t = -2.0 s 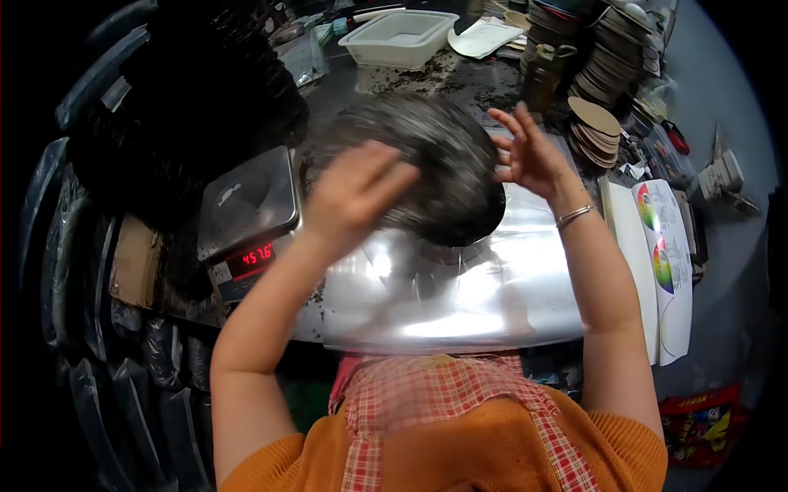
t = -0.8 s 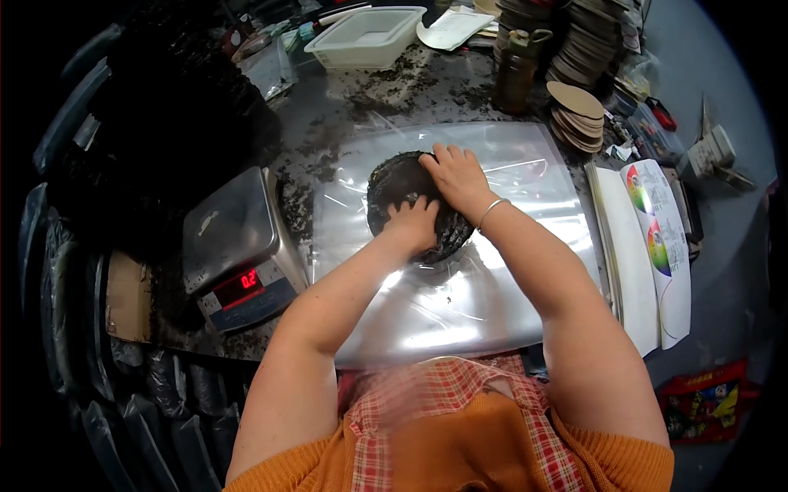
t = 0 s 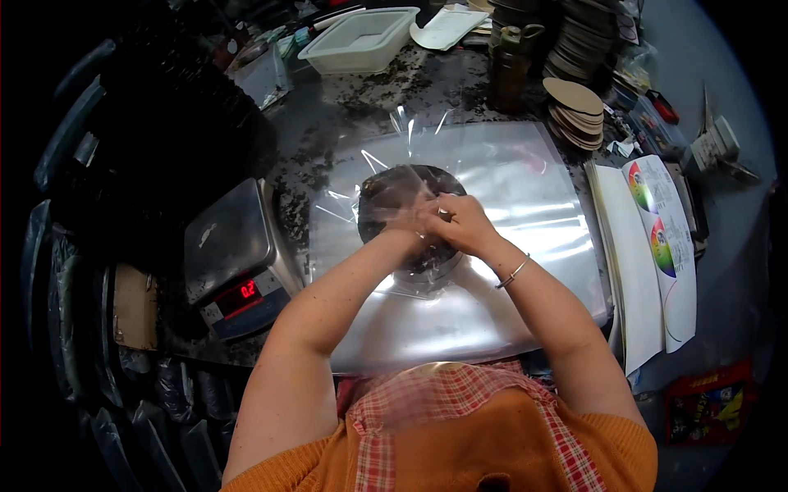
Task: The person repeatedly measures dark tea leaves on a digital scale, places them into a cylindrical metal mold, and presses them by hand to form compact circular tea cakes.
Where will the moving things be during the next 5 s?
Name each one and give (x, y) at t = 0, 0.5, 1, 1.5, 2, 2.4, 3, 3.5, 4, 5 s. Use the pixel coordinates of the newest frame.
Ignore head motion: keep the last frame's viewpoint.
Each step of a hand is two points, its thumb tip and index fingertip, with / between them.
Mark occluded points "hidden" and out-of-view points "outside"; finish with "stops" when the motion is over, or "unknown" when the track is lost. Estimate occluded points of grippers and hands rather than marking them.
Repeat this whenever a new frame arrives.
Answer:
dark round tea cake: (412, 212) (418, 216) (418, 216) (420, 221) (426, 220) (419, 220) (419, 220) (419, 220) (433, 226) hidden
clear plastic wrapping sheet: (416, 209) (406, 228) (420, 216) (410, 203) (427, 216) (424, 219) (424, 219) (424, 219) (433, 225) hidden
round colorful label: (669, 247) (669, 247) (669, 247) (669, 247) (669, 247) (673, 246) (662, 237) (599, 229) (425, 218) hidden
left hand: (438, 237)/(444, 203) (347, 231)/(341, 214) (415, 240)/(414, 217) (375, 166)/(389, 168) (411, 222)/(423, 196) (413, 235)/(418, 205) (404, 232)/(411, 200) (430, 238)/(430, 209) (368, 188)/(371, 175) (462, 366)/(488, 358)
right hand: (423, 230)/(426, 217) (438, 232)/(444, 229) (446, 220)/(448, 214) (411, 247)/(417, 211) (418, 235)/(427, 228) (654, 259)/(657, 253) (663, 252)/(660, 252) (597, 240)/(595, 209) (405, 239)/(403, 198) (457, 242)/(430, 159)

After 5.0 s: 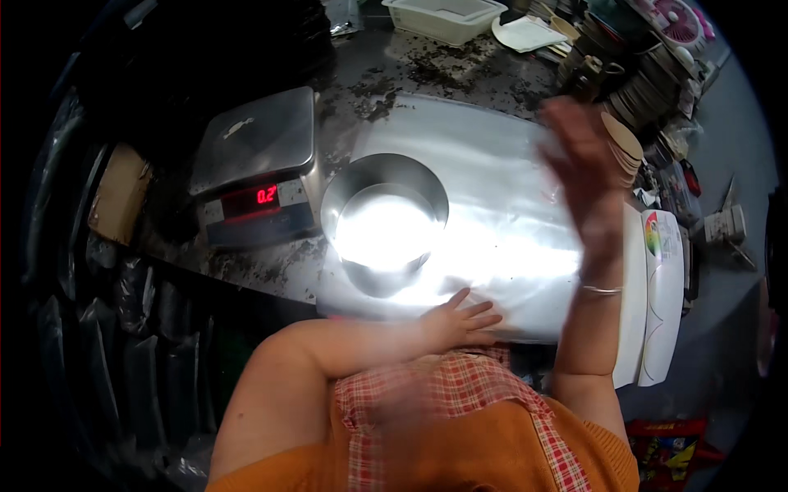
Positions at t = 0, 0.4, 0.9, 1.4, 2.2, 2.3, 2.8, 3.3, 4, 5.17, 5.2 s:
cylindrical metal ring mold: (384, 224) (468, 203) (597, 251) (494, 215) (498, 229) stops
clear plastic wrapping sheet: hidden hidden hidden (514, 251) (481, 233) stops
dark round tea cake: hidden hidden hidden hidden hidden hidden (259, 125) (248, 137) (243, 144) (258, 139) (258, 139)
left hand: (466, 341)/(494, 339) (471, 354)/(492, 347) (465, 344)/(479, 340) (488, 326)/(477, 305) (208, 209)/(199, 177) (204, 206)/(193, 179) (257, 172)/(256, 127) (199, 318)/(174, 308) (279, 149)/(265, 104) (251, 152)/(244, 127) (260, 159)/(251, 125)
right hand: (560, 197)/(544, 126) (498, 266)/(513, 250) (634, 307)/(629, 295) (515, 283)/(518, 252) (648, 324)/(648, 319) (646, 313)/(645, 308) (640, 213)/(641, 205) (626, 167)/(630, 161) (632, 136)/(635, 132) (350, 112)/(351, 103) (355, 104)/(358, 98)

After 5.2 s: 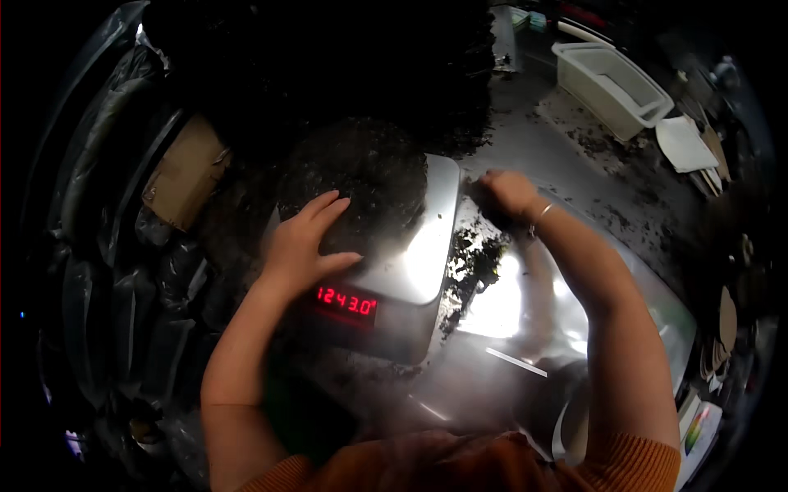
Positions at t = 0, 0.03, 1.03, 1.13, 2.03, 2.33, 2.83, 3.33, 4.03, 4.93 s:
clear plastic wrapping sheet: (542, 375) (542, 375) (542, 375) (542, 375) (542, 375) (542, 375) (542, 375) (542, 375) (542, 375) (585, 385)
dark round tea cake: (353, 184) (353, 183) (637, 315) (655, 296) (594, 380) (571, 369) (587, 395) (593, 438) hidden hidden
dark round tea cake: hidden hidden (345, 208) (345, 208) (345, 208) (345, 208) (334, 201) (585, 335) (597, 396) (590, 387)
left hand: (339, 244)/(335, 199) (349, 251)/(345, 199) (624, 415)/(633, 390) (635, 415)/(642, 382) (563, 443)/(588, 404) (537, 411)/(569, 365) (394, 245)/(373, 164) (493, 347)/(549, 350) (581, 413)/(602, 388) (560, 422)/(586, 398)
right hand: (476, 195)/(480, 179) (486, 188)/(491, 178) (626, 433)/(656, 420) (606, 434)/(650, 407) (590, 427)/(614, 382) (567, 399)/(579, 383) (567, 436)/(590, 391) (663, 443)/(661, 397) (618, 403)/(629, 386) (584, 454)/(597, 443)

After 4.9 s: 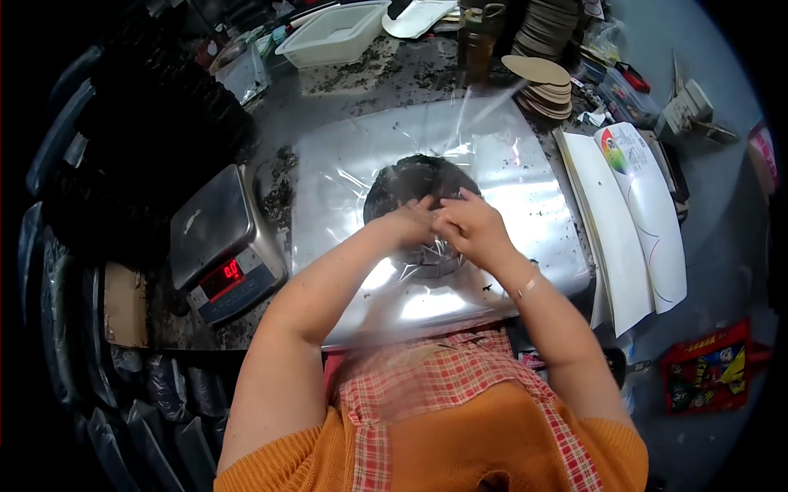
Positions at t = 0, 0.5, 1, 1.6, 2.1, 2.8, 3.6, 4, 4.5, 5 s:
cylindrical metal ring mold: (426, 234) (426, 234) (426, 234) (426, 234) (426, 234) (426, 234) (426, 234) (426, 234) (447, 221) (341, 257)
round colorful label: (622, 149) (622, 149) (622, 149) (622, 149) (622, 149) (622, 157) (437, 207) (427, 202) (491, 183) (543, 170)
clear plastic wrapping sheet: (428, 207) (427, 212) (428, 208) (436, 197) (420, 203) (422, 198) (422, 198) (428, 204) (463, 207) (504, 114)
dark round tea cake: (421, 200) (427, 205) (427, 205) (434, 211) (418, 207) (421, 198) (421, 198) (428, 206) (463, 213) (507, 120)
left hand: (435, 245)/(446, 215) (415, 316)/(405, 290) (429, 245)/(420, 207) (427, 195)/(433, 169) (429, 225)/(430, 195) (423, 236)/(435, 213) (442, 231)/(445, 200) (436, 228)/(442, 190) (414, 187)/(432, 160) (314, 210)/(309, 186)
right hand: (438, 233)/(438, 217) (455, 226)/(456, 222) (467, 219)/(461, 217) (421, 227)/(444, 172) (444, 230)/(433, 204) (614, 169)/(615, 169) (485, 244)/(472, 215) (406, 217)/(404, 174) (408, 237)/(407, 207) (554, 152)/(537, 140)

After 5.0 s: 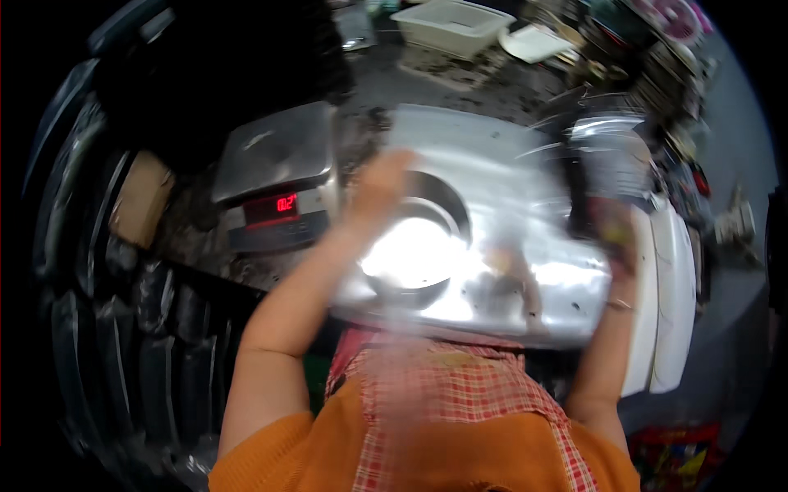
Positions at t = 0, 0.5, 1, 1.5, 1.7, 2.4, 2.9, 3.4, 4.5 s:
cylindrical metal ring mold: (412, 236) (474, 247) (471, 217) (495, 179) stops
clear plastic wrapping sheet: hidden hidden (476, 218) (481, 179) stops
round cardboard disc: hidden hidden hidden (622, 141) (621, 110) (513, 184) stops
stack of dark tea cakes: hidden hidden hidden hidden outside outside outside outside (136, 148)
left hand: (403, 180)/(409, 156) (475, 349)/(480, 344) (445, 288)/(449, 286) (466, 324)/(466, 320) (476, 323)/(473, 322) outside/(222, 16) (282, 5)/(265, 20) (267, 7)/(268, 21) (139, 186)/(119, 178)
right hand: (627, 217)/(615, 200) (502, 240)/(526, 245) (542, 248)/(557, 233) (620, 152)/(621, 150) (636, 137)/(636, 128) outside outside outside (160, 148)/(153, 120)

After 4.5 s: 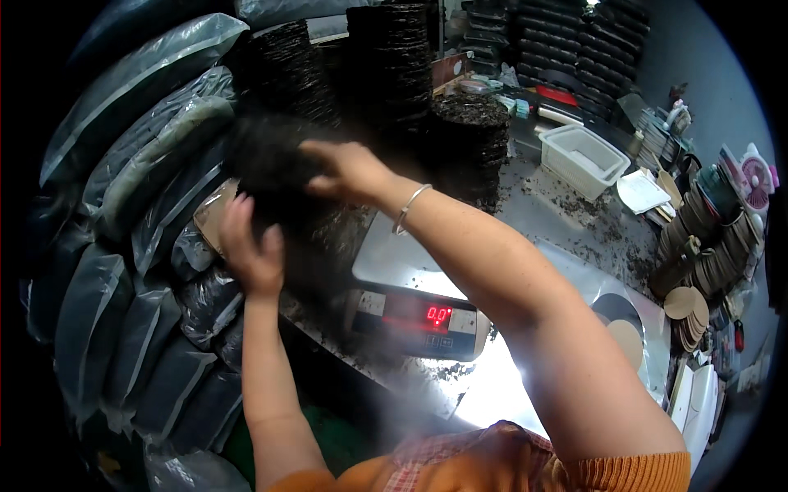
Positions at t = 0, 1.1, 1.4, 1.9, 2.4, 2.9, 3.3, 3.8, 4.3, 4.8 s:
cylindrical metal ring mold: (616, 326) (602, 335) (602, 336) (609, 343) (609, 343) (609, 343) (616, 341) (622, 353) stops
round cardboard disc: (623, 343) (616, 342) (608, 334) (616, 338) stops
stack of dark tea cakes: (281, 172) (275, 210) stops
thin dark layer of tea leaves: hidden hidden hidden (432, 241) (608, 168) (498, 249) stops
dark round tea cake: hidden (431, 238) (432, 232) (439, 256) (443, 252) (436, 244) stops
dark round tea cake: hidden hidden hidden hidden hidden hidden (361, 191) (660, 260) (657, 275) (660, 275)
left hand: (273, 225)/(249, 200) (377, 197)/(369, 161) (437, 267)/(433, 228) (451, 276)/(452, 267) (440, 265)/(442, 252) (439, 293)/(443, 257) (354, 212)/(343, 220) (633, 283)/(620, 280) (656, 312)/(647, 286) (621, 304)/(645, 288)
right hand: (313, 190)/(310, 148) (623, 349)/(638, 325) (618, 330)/(630, 305) (455, 218)/(450, 230) (609, 184)/(610, 176) (572, 240)/(562, 242) (643, 332)/(638, 324) (648, 335)/(679, 286) (647, 331)/(655, 294) (639, 353)/(649, 327)

